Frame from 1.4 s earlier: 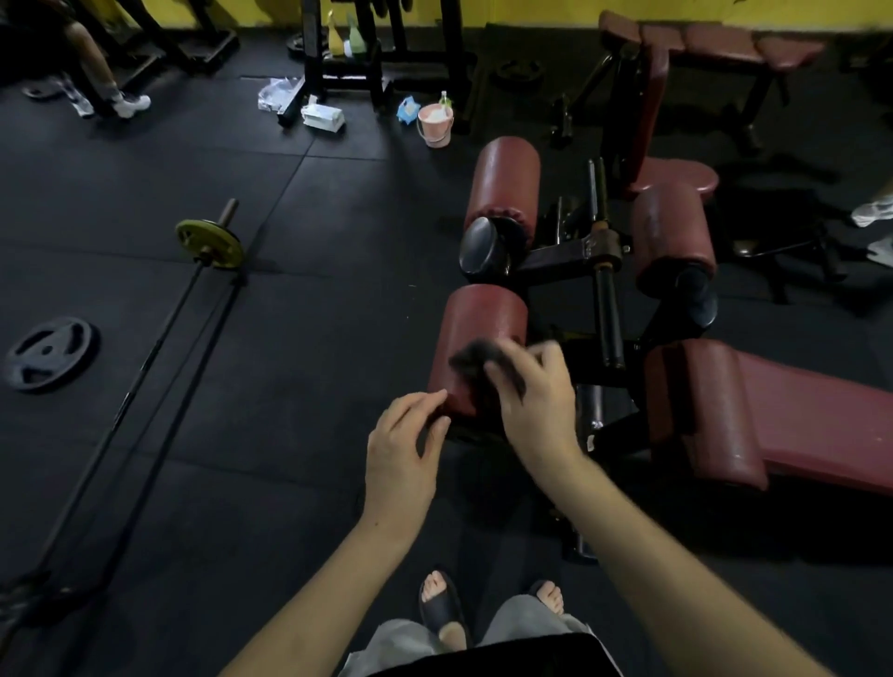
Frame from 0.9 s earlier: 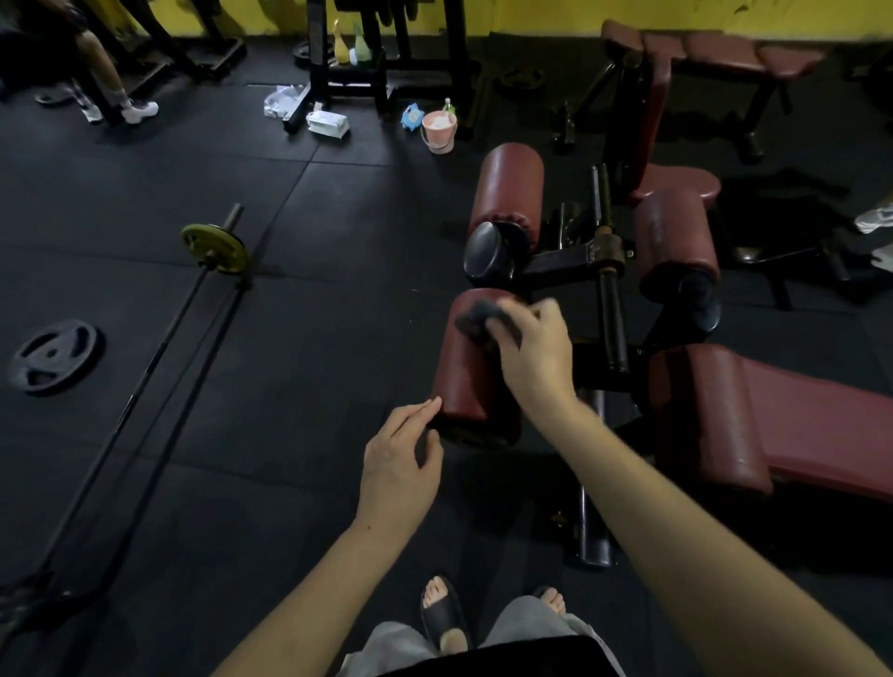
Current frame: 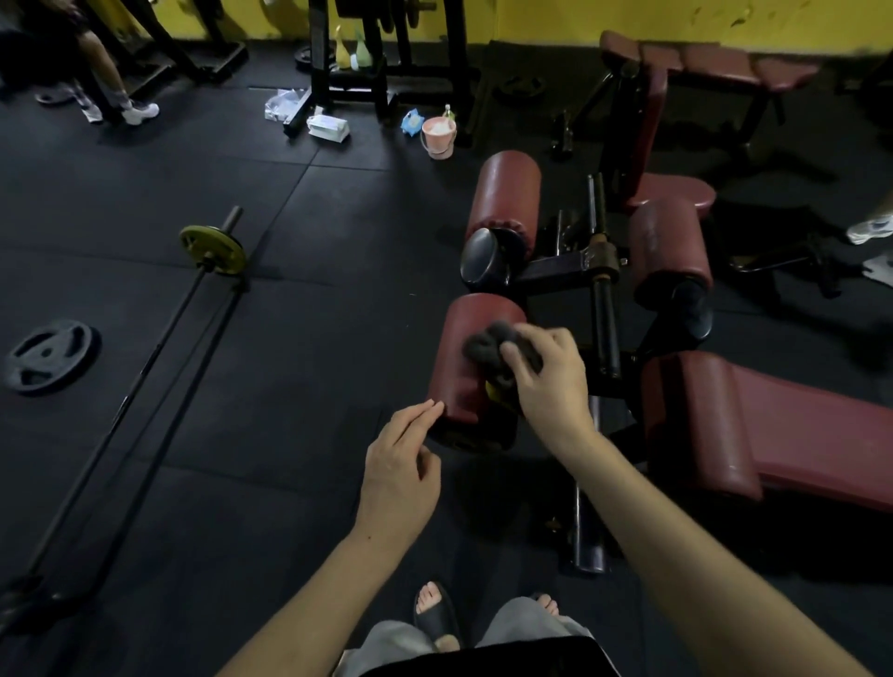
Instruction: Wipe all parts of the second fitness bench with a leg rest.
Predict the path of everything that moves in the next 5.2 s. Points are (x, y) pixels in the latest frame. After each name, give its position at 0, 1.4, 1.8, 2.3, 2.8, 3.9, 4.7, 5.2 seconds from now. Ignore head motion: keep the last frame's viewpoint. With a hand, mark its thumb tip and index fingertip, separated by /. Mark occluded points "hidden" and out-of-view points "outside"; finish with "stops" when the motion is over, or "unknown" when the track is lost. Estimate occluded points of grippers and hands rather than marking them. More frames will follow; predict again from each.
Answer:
dark gray and yellow cleaning cloth: (494, 350) (493, 300) (483, 302) (478, 344) (478, 370) (478, 374) (487, 303) (483, 378)
right hand: (508, 346)/(513, 327) (497, 309)/(503, 284) (490, 308)/(496, 284) (488, 345)/(488, 320) (490, 371)/(491, 344) (492, 379)/(492, 353) (495, 305)/(500, 282) (490, 391)/(496, 359)

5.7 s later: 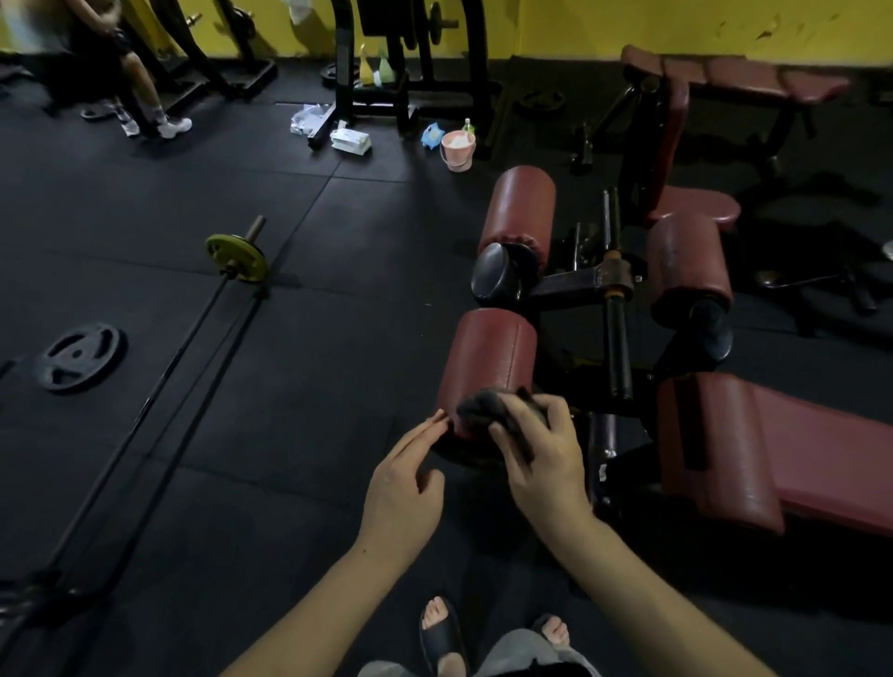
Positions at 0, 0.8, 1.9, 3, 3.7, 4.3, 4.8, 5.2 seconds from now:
dark gray and yellow cleaning cloth: (488, 410) (497, 336) (499, 429) (519, 197) (506, 214) (512, 217) (519, 187) (525, 161)
left hand: (425, 474)/(446, 417) (426, 468)/(440, 407) (437, 443)/(445, 412) (487, 217)/(482, 209) (492, 231)/(488, 215) (482, 242)/(491, 226) (487, 228)/(490, 213) (486, 235)/(489, 222)
right hand: (498, 423)/(502, 393) (511, 338)/(512, 317) (509, 439)/(503, 407) (524, 203)/(528, 184) (516, 218)/(510, 199) (522, 221)/(519, 205) (526, 187)/(526, 174) (533, 158)/(535, 150)

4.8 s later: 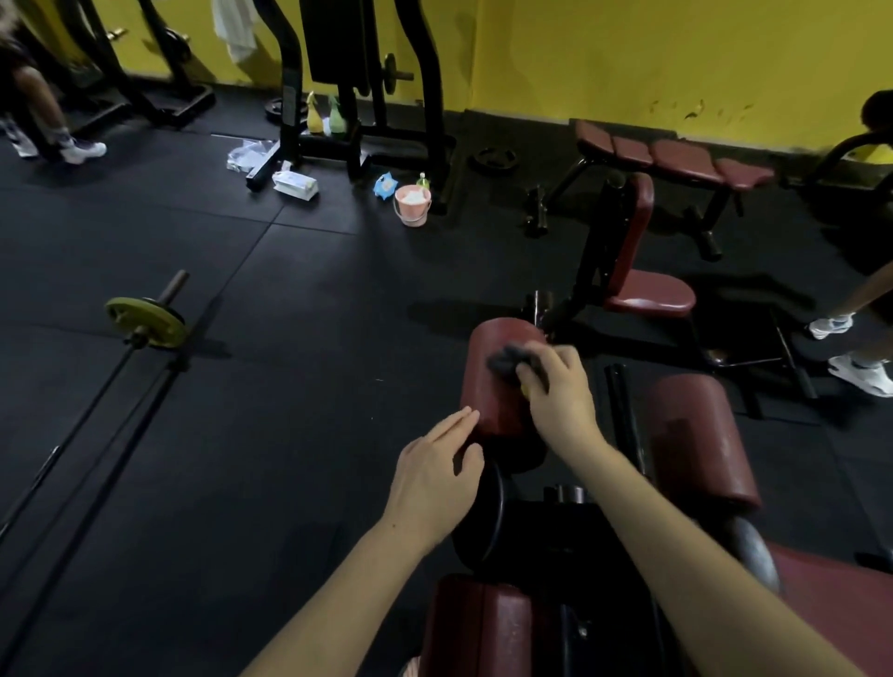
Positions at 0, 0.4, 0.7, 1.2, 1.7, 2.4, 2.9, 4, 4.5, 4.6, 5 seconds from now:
dark gray and yellow cleaning cloth: (511, 362) (514, 317) (501, 412) (500, 372) (507, 329) (493, 379) (500, 332) (493, 313) (502, 355) (510, 312) (503, 408)
left hand: (476, 442)/(477, 406) (474, 446)/(474, 413) (479, 444)/(477, 414) (472, 439)/(470, 410) (473, 444)/(471, 415) (471, 437)/(466, 415) (477, 444)/(472, 415) (464, 450)/(459, 419) (472, 461)/(473, 421) (471, 459)/(470, 420) (484, 453)/(479, 414)
right hand: (521, 365)/(519, 346) (525, 317)/(526, 304) (513, 422)/(508, 397) (509, 375)/(507, 354) (512, 334)/(514, 317) (502, 380)/(501, 358) (508, 337)/(510, 318) (504, 313)/(508, 299) (513, 359)/(514, 341) (521, 313)/(525, 300) (515, 412)/(515, 385)

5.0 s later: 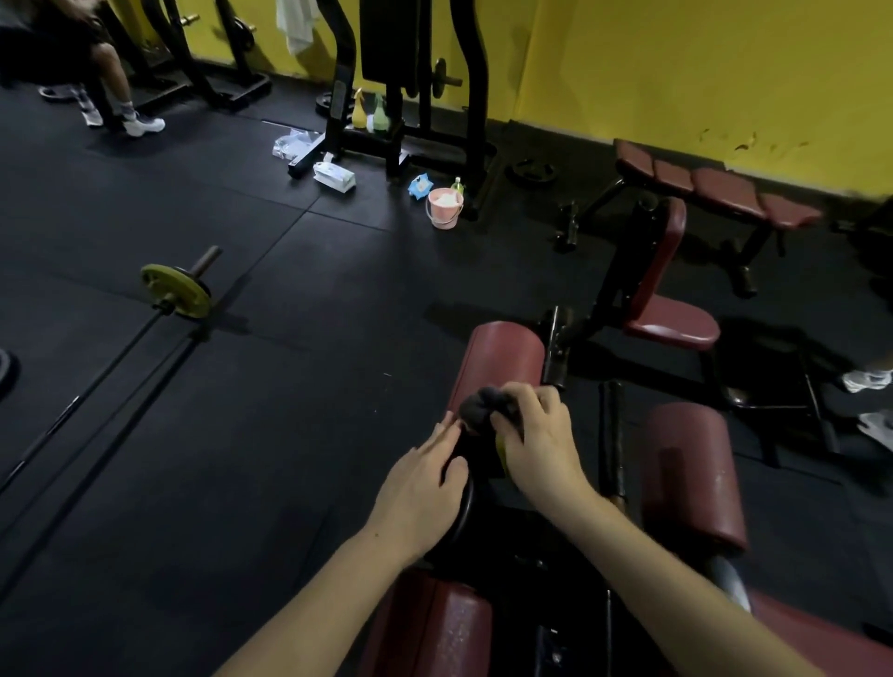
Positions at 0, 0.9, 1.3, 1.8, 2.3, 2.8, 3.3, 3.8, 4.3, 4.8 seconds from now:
dark gray and yellow cleaning cloth: (487, 409) (492, 316) (485, 380) (499, 383) (635, 465) outside outside (771, 471) (699, 403) (712, 435)
left hand: (459, 450)/(461, 412) (436, 443)/(440, 421) (442, 452)/(452, 426) (445, 443)/(452, 419) (536, 506)/(549, 463) outside outside/(837, 624) (756, 579)/(730, 522) (745, 574)/(707, 525) (732, 571)/(702, 522)
right hand: (498, 415)/(502, 388) (501, 320)/(509, 305) (499, 385)/(499, 364) (506, 390)/(508, 372) (641, 474)/(651, 446) outside outside (781, 475)/(778, 452) (712, 408)/(707, 394) (723, 439)/(714, 421)

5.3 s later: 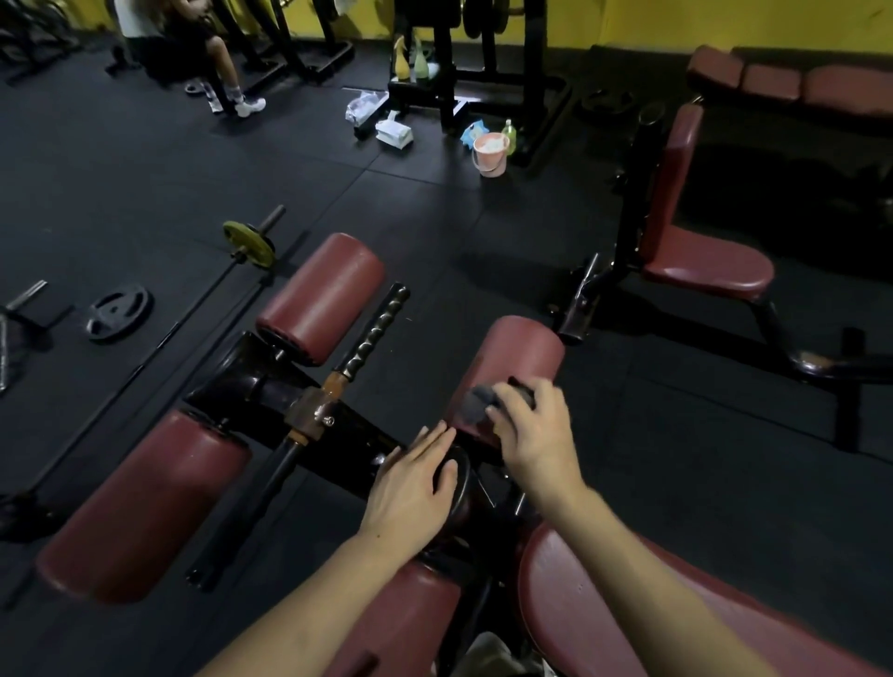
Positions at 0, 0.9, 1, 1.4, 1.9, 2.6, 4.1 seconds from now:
dark gray and yellow cleaning cloth: (488, 402) (525, 361) (501, 414) (528, 340) (526, 328) (512, 355) (518, 334)
left hand: (448, 457)/(450, 422) (467, 455)/(467, 412) (465, 453)/(467, 412) (452, 447)/(455, 406) (459, 448)/(458, 410) (457, 449)/(453, 410) (461, 453)/(461, 408)
right hand: (495, 406)/(497, 387) (535, 363)/(542, 346) (508, 424)/(513, 400) (535, 341)/(543, 325) (537, 327)/(546, 310) (518, 358)/(525, 342) (527, 333)/(533, 319)

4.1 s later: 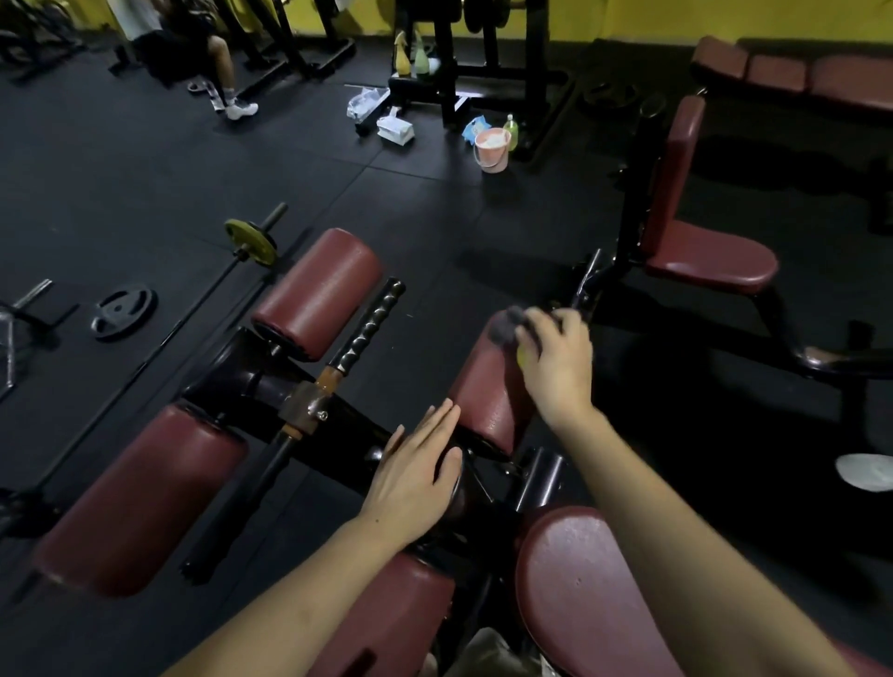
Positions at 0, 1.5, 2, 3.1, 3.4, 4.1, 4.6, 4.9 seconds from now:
dark gray and yellow cleaning cloth: (512, 328) (494, 388) (519, 335) (534, 319) (488, 400) (534, 315) (523, 347) (514, 354)
left hand: (454, 447)/(454, 403) (441, 445)/(445, 401) (436, 439)/(447, 401) (440, 447)/(451, 405) (441, 448)/(452, 404) (438, 444)/(443, 401) (447, 449)/(451, 399) (454, 452)/(459, 402)
right hand: (521, 327)/(527, 313) (505, 391)/(512, 372) (526, 337)/(533, 321) (538, 323)/(548, 308) (499, 401)/(502, 381) (543, 317)/(553, 303) (534, 347)/(541, 332) (524, 361)/(532, 345)

